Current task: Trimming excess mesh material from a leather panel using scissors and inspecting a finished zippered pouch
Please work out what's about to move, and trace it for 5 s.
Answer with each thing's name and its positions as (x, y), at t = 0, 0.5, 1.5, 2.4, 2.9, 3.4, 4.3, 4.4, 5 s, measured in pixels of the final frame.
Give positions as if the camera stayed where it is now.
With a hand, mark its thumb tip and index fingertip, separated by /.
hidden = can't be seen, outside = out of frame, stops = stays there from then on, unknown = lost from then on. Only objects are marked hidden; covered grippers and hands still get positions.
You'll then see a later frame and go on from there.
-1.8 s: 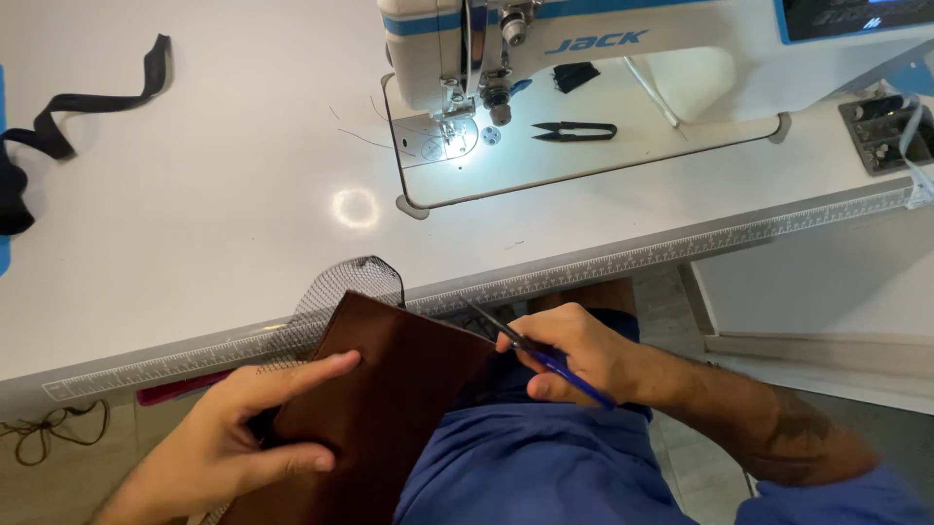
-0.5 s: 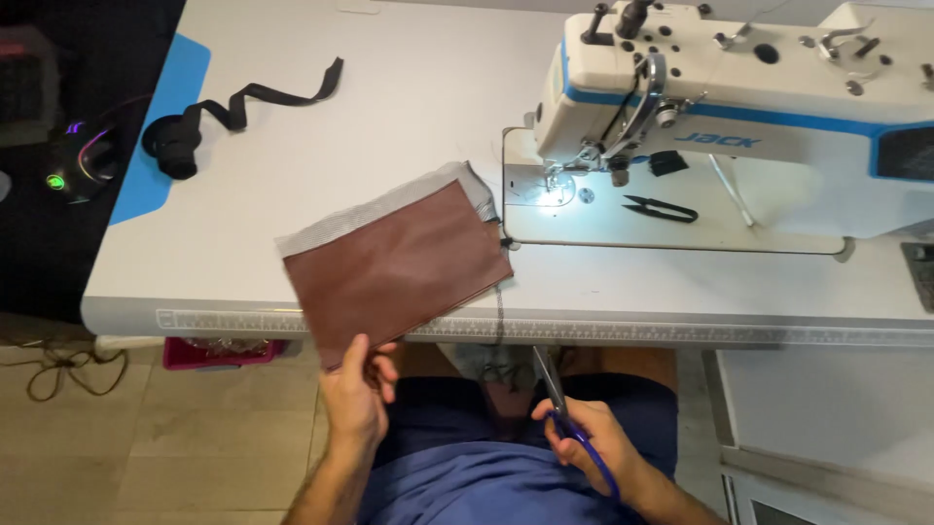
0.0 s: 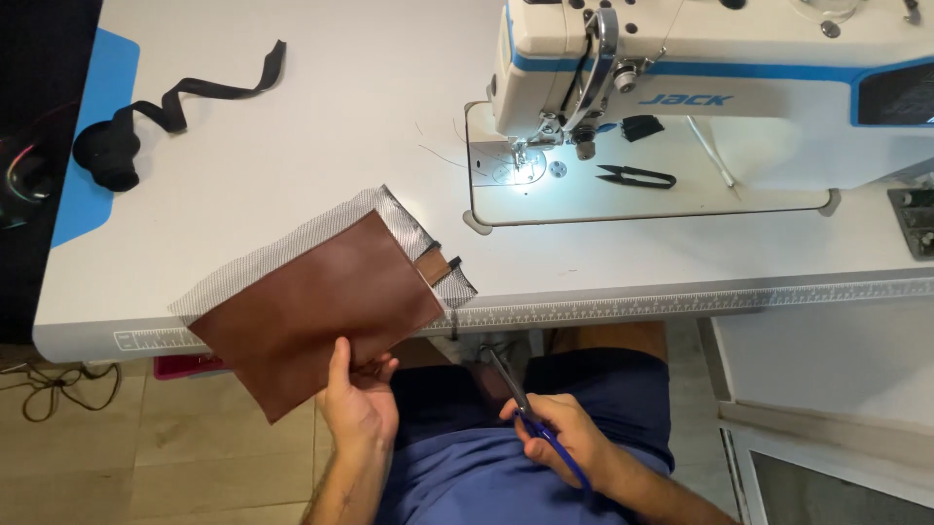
zippered pouch of brown leather and green mesh: (318, 311) (328, 342) (324, 347) (333, 358) (331, 358) (314, 331) (297, 307) (300, 310) (307, 307)
blue-handled scissors: (531, 416) (508, 402) (535, 357) (534, 358) (540, 349) (539, 355) (575, 413) stops
left hand: (344, 341)/(350, 340) (347, 373)/(326, 352) (381, 385)/(359, 355) (379, 401)/(345, 355) (393, 403)/(364, 354) (367, 380)/(342, 341) (325, 382)/(296, 332) (331, 384)/(301, 330) (333, 383)/(307, 319)
right hand: (531, 448)/(504, 421) (505, 420)/(482, 415) (547, 370)/(489, 368) (537, 367)/(508, 381) (542, 358)/(528, 371) (542, 371)/(496, 358) (593, 435)/(532, 424) (586, 432)/(532, 420) (577, 432)/(533, 419)

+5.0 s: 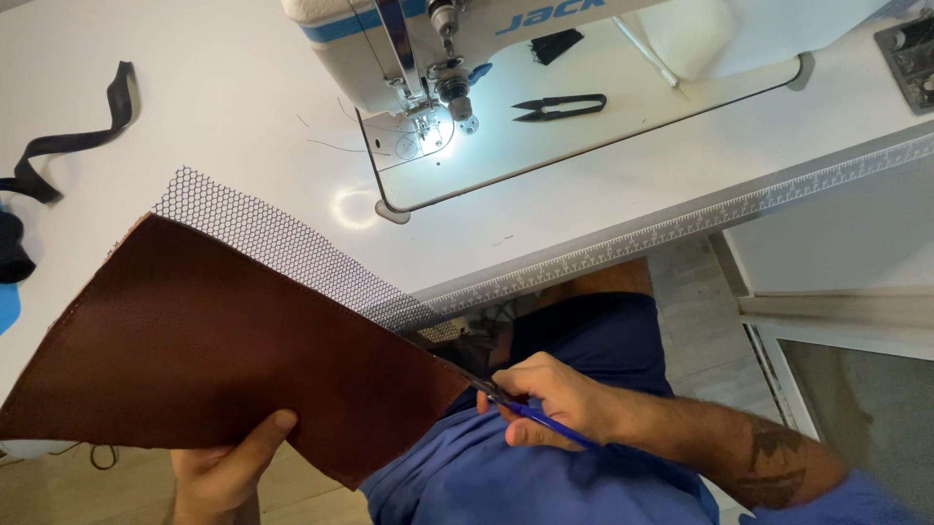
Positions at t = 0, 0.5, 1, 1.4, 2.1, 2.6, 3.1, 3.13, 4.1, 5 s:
zippered pouch of brown leather and green mesh: (233, 353) (232, 354) (235, 357) (260, 361) (286, 364) (286, 361) (301, 365) (305, 365) (373, 364) (387, 380)
blue-handled scissors: (514, 405) (504, 408) (496, 406) (494, 409) (491, 408) (490, 407) (493, 399) (493, 399) (498, 381) (484, 363)
left hand: (285, 418)/(236, 366) (285, 418)/(243, 373) (285, 420)/(256, 399) (299, 422)/(268, 383) (317, 423)/(299, 392) (319, 422)/(301, 382) (333, 419)/(328, 403) (335, 419)/(322, 416) (372, 414)/(378, 392) (378, 422)/(380, 405)
right hand: (511, 437)/(484, 414) (501, 438)/(480, 413) (490, 433)/(479, 411) (482, 441)/(468, 407) (481, 437)/(451, 400) (473, 427)/(454, 404) (469, 420)/(453, 397) (471, 420)/(451, 393) (473, 394)/(469, 377) (466, 390)/(451, 344)

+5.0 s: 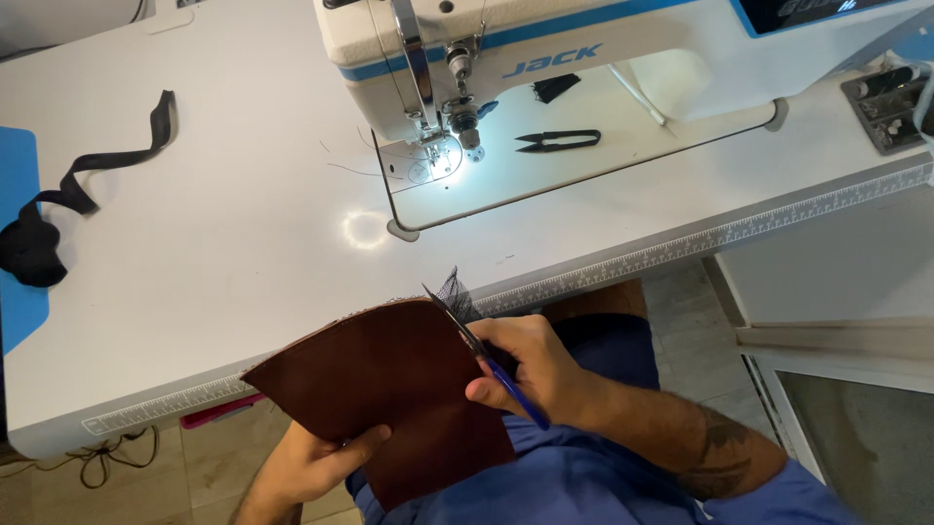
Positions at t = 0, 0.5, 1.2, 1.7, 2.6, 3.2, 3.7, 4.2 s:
zippered pouch of brown leather and green mesh: (391, 394) (369, 398) (370, 399) (299, 283) (302, 267) (302, 267) (300, 264) (299, 275)
blue-handled scissors: (489, 360) (508, 348) (488, 350) (540, 325) (630, 129) (593, 142) stops
left hand: (382, 431)/(385, 415) (332, 423)/(340, 379) (335, 427)/(344, 383) (228, 306)/(273, 274) (224, 368)/(234, 352) (236, 359)/(185, 331) (271, 336)/(254, 298) (264, 337)/(233, 237)
right hand: (471, 390)/(457, 352) (496, 378)/(473, 341) (467, 372)/(455, 349) (524, 360)/(498, 313) (632, 148)/(645, 108) (580, 164)/(584, 150) (295, 252)/(292, 235) (289, 269)/(291, 253)

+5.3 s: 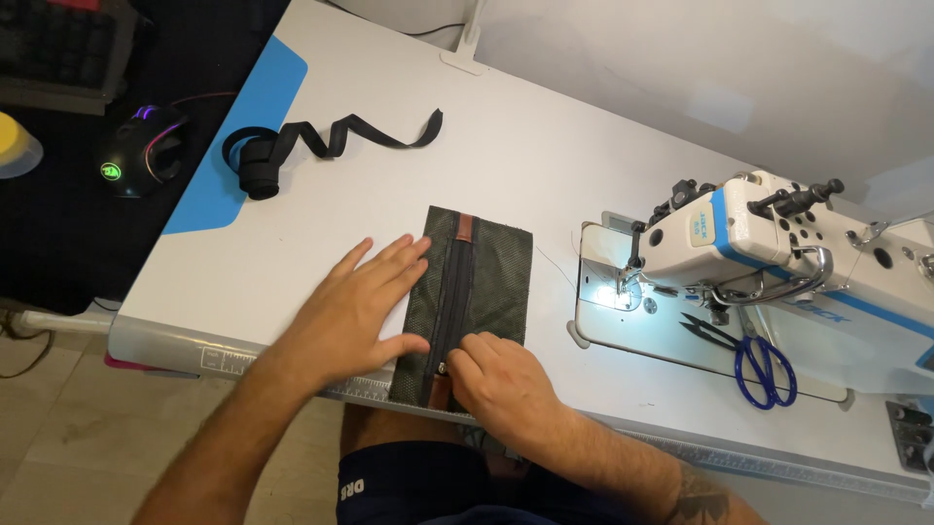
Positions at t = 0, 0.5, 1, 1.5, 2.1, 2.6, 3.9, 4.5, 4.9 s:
zippered pouch of brown leather and green mesh: (463, 314) (464, 312) (465, 318) (462, 327) (467, 330) (464, 324) (464, 329) (457, 343) (455, 283)
left hand: (429, 347)/(426, 263) (439, 399)/(419, 294) (432, 367)/(433, 314) (431, 361)/(433, 316) (488, 348)/(475, 339) (490, 343)/(464, 340) (399, 288)/(413, 256) (452, 431)/(443, 471) (358, 321)/(338, 304)
right hand: (454, 363)/(465, 374) (475, 242)/(484, 240) (472, 300)/(463, 301) (489, 298)/(483, 297) (477, 285)/(484, 305) (524, 342)/(521, 336) (484, 394)/(495, 411) (455, 260)/(453, 218) (570, 349)/(590, 325)

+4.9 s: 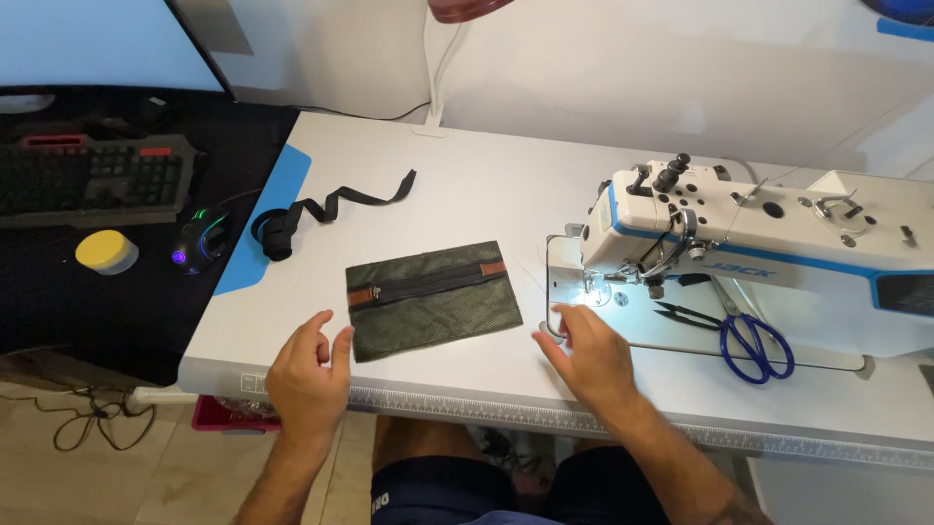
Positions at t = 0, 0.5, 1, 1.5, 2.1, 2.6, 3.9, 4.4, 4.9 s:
left hand: (346, 328)/(330, 317) (374, 357)/(369, 324) (384, 354)/(368, 311) (381, 287)/(377, 277) (376, 288)/(384, 273) (391, 296)/(383, 294) (378, 308)/(369, 275) (390, 320)/(377, 294) (387, 316)/(375, 297)
right hand: (537, 337)/(552, 313) (556, 397)/(566, 385) (563, 412)/(569, 389) (557, 399)/(569, 386) (555, 398)/(568, 387) (556, 398)/(567, 386) (528, 377)/(537, 374) (392, 287)/(400, 289) (390, 283)/(393, 285)

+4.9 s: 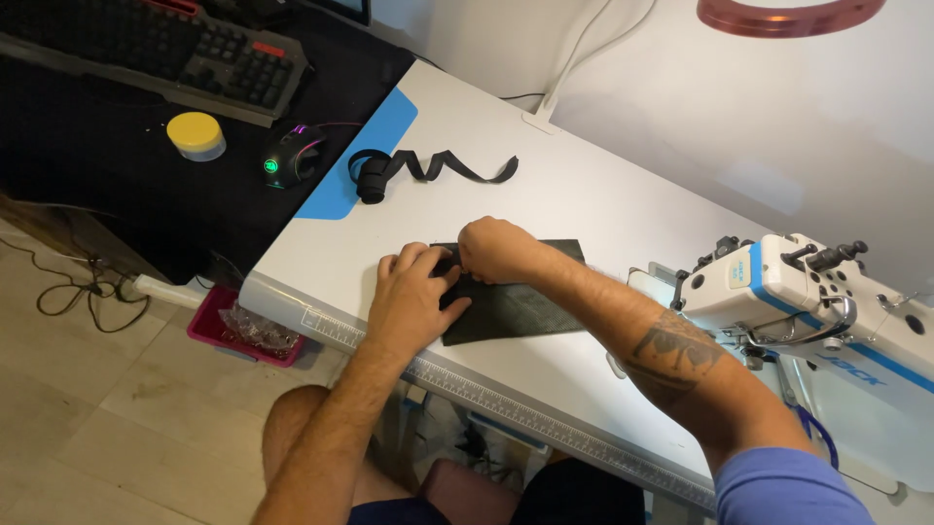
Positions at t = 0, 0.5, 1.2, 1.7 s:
left hand: (465, 301)/(455, 277) (464, 300)/(459, 285) (464, 300)/(460, 284) (446, 290)/(458, 273)
right hand: (471, 266)/(472, 270) (467, 268)/(465, 264) (468, 260)/(466, 265) (531, 303)/(531, 298)

